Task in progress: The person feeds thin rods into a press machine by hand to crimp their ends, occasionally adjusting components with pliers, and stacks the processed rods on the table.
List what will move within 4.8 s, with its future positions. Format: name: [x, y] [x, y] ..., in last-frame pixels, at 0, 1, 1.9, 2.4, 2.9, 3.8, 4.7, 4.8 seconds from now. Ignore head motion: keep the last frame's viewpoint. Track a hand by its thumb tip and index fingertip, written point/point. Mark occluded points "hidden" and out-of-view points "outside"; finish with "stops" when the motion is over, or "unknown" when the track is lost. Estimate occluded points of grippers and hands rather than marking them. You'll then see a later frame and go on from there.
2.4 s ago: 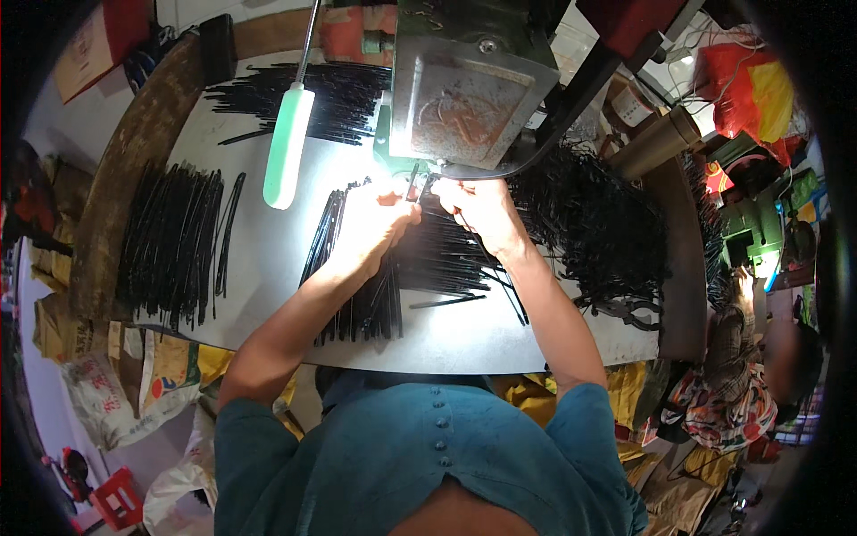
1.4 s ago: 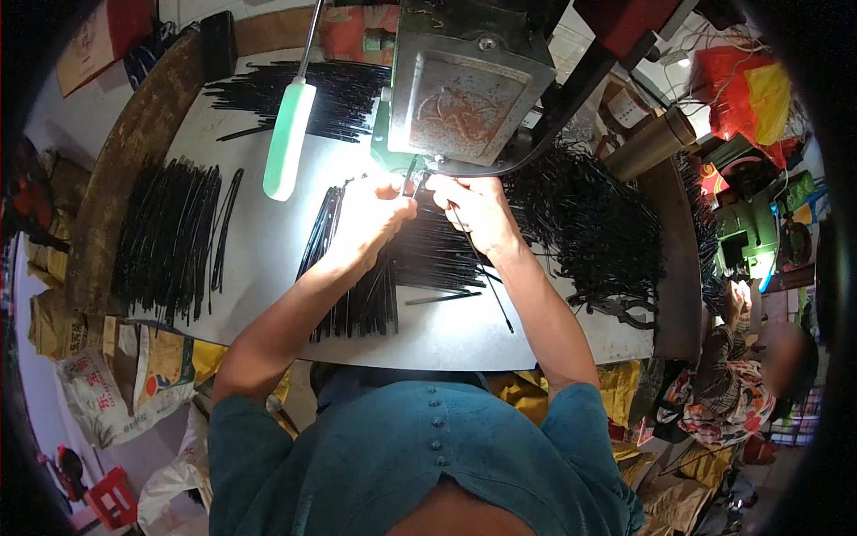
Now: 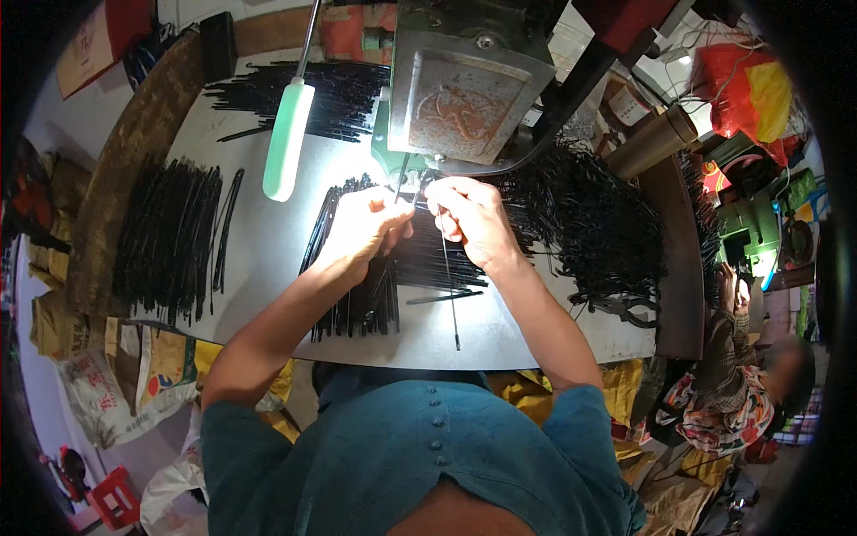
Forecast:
thin black hinged rod: hidden hidden hidden hidden [416, 197] [416, 178] stops
left hand: [411, 210]/[402, 221] [419, 201]/[415, 207] [413, 247]/[411, 238] [413, 246]/[419, 239] [410, 212]/[415, 199] [411, 200]/[398, 186] [402, 191]/[404, 182] [399, 193]/[403, 185]
right hand: [436, 193]/[430, 198] [433, 185]/[427, 194] [513, 201]/[512, 200] [511, 207]/[510, 199] [467, 206]/[465, 209] [468, 177]/[463, 174] [454, 179]/[458, 170] [453, 179]/[457, 169]

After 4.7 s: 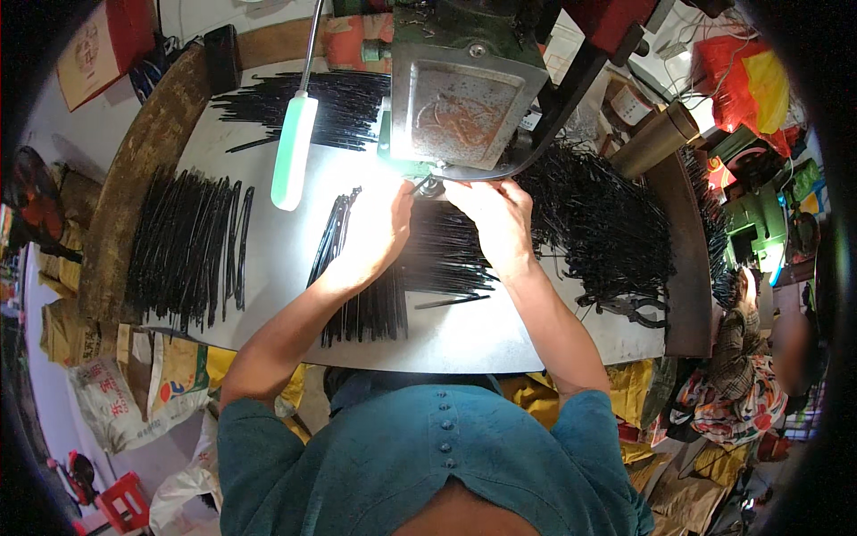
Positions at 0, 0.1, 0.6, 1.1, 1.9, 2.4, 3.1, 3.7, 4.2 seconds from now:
thin black hinged rod: [423, 184] [423, 184] [426, 185] [447, 210] [406, 209] [420, 186] [420, 185] [419, 233] [432, 181]
left hand: [409, 197]/[411, 189] [406, 199]/[410, 192] [406, 201]/[410, 191] [434, 205]/[433, 210] [350, 209]/[347, 211] [405, 199]/[402, 188] [406, 201]/[407, 181] [414, 252]/[406, 265] [412, 223]/[425, 218]
right hand: [460, 184]/[463, 176] [459, 185]/[462, 175] [458, 184]/[462, 174] [480, 195]/[474, 195] [468, 206]/[470, 217] [456, 193]/[456, 210] [452, 193]/[456, 210] [428, 203]/[423, 214] [484, 175]/[467, 177]

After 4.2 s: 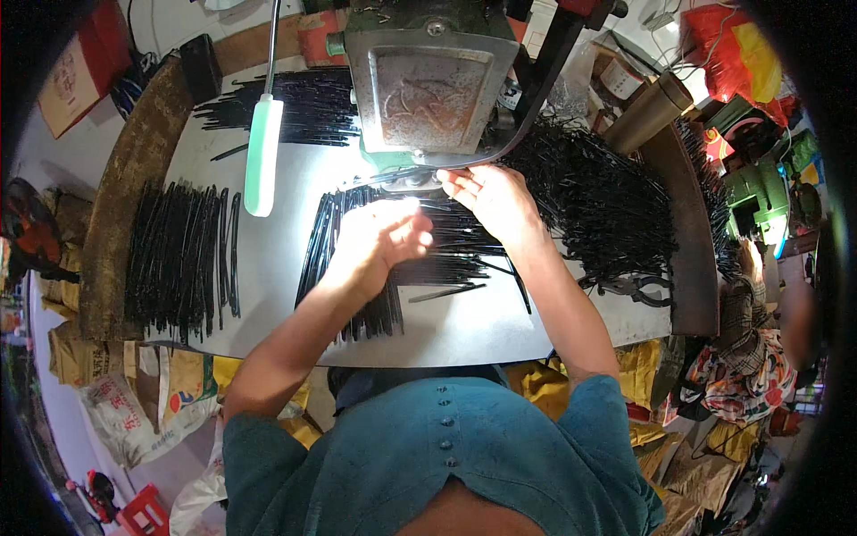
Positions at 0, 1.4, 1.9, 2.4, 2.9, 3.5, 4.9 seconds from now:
thin black hinged rod: [418, 170] [432, 172] [443, 209] [386, 228] [379, 212] [383, 212] [389, 215]
thin dark wire rod: hidden [557, 347] [544, 331] [435, 199] [466, 225] [477, 237] [445, 269]
left hand: [398, 216]/[412, 210] [366, 173]/[372, 165] [366, 179]/[385, 175] [393, 208]/[397, 209] [400, 201]/[395, 197] [406, 199]/[401, 197] [409, 200]/[408, 211]
right hand: [471, 160]/[454, 163] [475, 174]/[466, 184] [561, 323]/[560, 318] [454, 209]/[450, 201] [440, 188]/[430, 180] [438, 180]/[428, 190] [428, 182]/[424, 196]

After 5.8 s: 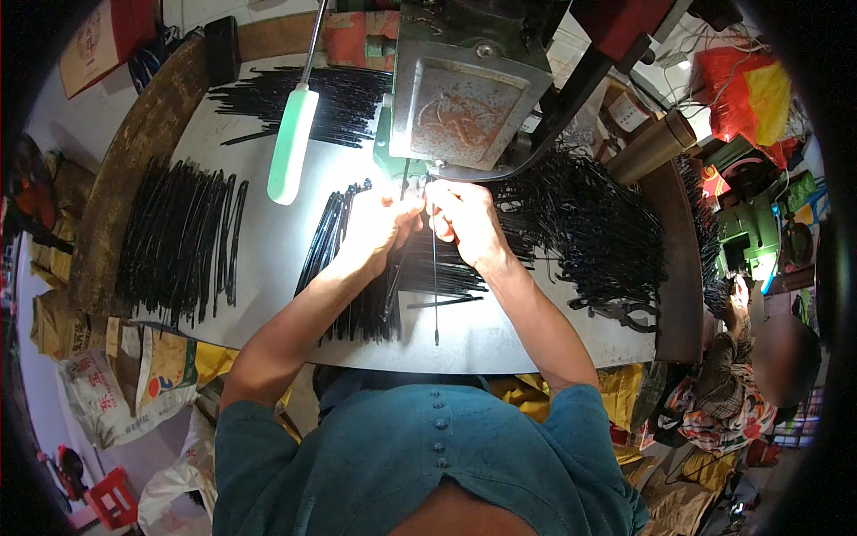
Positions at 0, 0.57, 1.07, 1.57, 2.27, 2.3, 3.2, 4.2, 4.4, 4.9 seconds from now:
thin black hinged rod: [403, 221] [392, 231] [250, 253] stops
thin black hinged rod: hidden hidden hidden hidden [430, 222] [429, 222] [419, 182] [423, 185] [427, 195] [440, 224]
left hand: [422, 205]/[418, 211] [407, 194]/[399, 207] [340, 222]/[345, 210] [421, 219]/[425, 212] [417, 226]/[419, 214] [416, 225]/[418, 213] [398, 194]/[398, 186] [406, 199]/[405, 189] [413, 203]/[406, 201] [418, 214]/[424, 214]
right hand: [435, 189]/[430, 204] [506, 183]/[503, 190] [521, 211]/[518, 205] [517, 210]/[519, 209] [501, 209]/[501, 205] [497, 211]/[497, 206] [470, 187]/[462, 182] [465, 185]/[460, 181] [465, 191]/[459, 188] [462, 214]/[458, 213]

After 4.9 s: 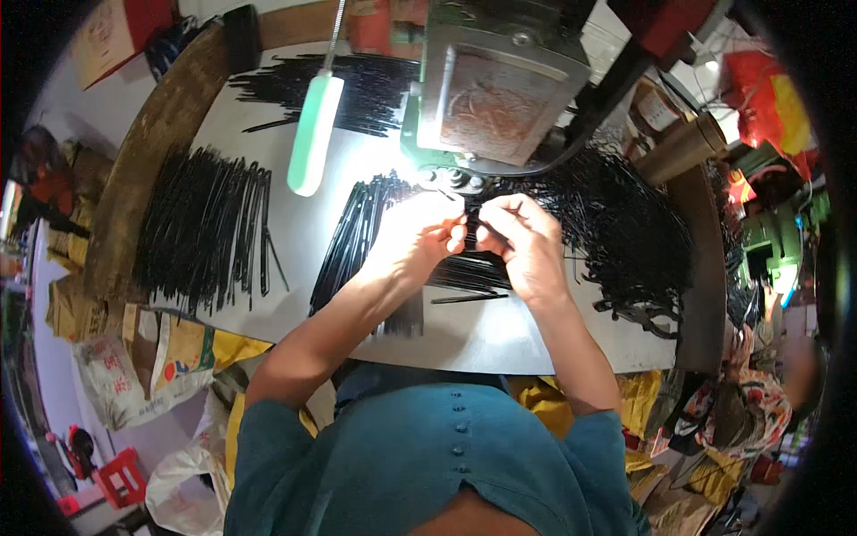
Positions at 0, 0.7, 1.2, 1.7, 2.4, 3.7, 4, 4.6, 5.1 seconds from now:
black-handled pliers: [644, 315] [644, 315] [644, 315] [653, 315] [705, 327] [468, 265] [489, 256] [503, 262] [493, 258]
thin black hinged rod: [471, 220] [472, 205] [467, 227] [469, 238] [461, 239] [439, 254] [439, 256] [458, 245] [458, 243]
left hand: [449, 208]/[455, 208] [453, 207]/[462, 211] [453, 228]/[464, 220] [461, 251]/[465, 247] [477, 261]/[485, 262] [420, 243]/[430, 241] [420, 235]/[433, 235] [450, 244]/[459, 240] [448, 242]/[458, 238]
right hand: [494, 210]/[490, 210] [515, 198]/[512, 200] [498, 248]/[500, 244] [649, 319]/[652, 308] [683, 328]/[689, 317] [499, 282]/[501, 262] [502, 283]/[508, 267] [475, 279]/[485, 275] [472, 278]/[485, 275]

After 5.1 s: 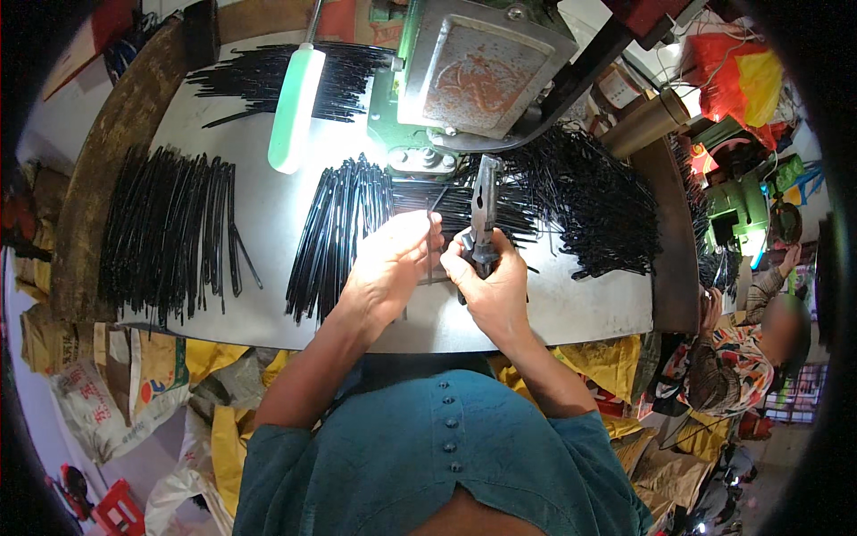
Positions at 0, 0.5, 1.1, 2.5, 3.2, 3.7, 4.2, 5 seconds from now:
black-handled pliers: [482, 228] [477, 229] [463, 228] [486, 234] [490, 239] [498, 245] [498, 247] [584, 309]
left hand: [422, 222]/[431, 217] [425, 224]/[435, 218] [432, 235]/[437, 225] [419, 254]/[422, 250] [424, 259]/[419, 258] [437, 253]/[423, 263] [436, 257]/[432, 264] [415, 205]/[422, 218]
right hand: [448, 257]/[461, 252] [445, 258]/[455, 250] [433, 261]/[442, 246] [524, 230]/[507, 199] [527, 246]/[510, 205] [524, 259]/[518, 218] [522, 256]/[516, 221] [606, 325]/[599, 291]

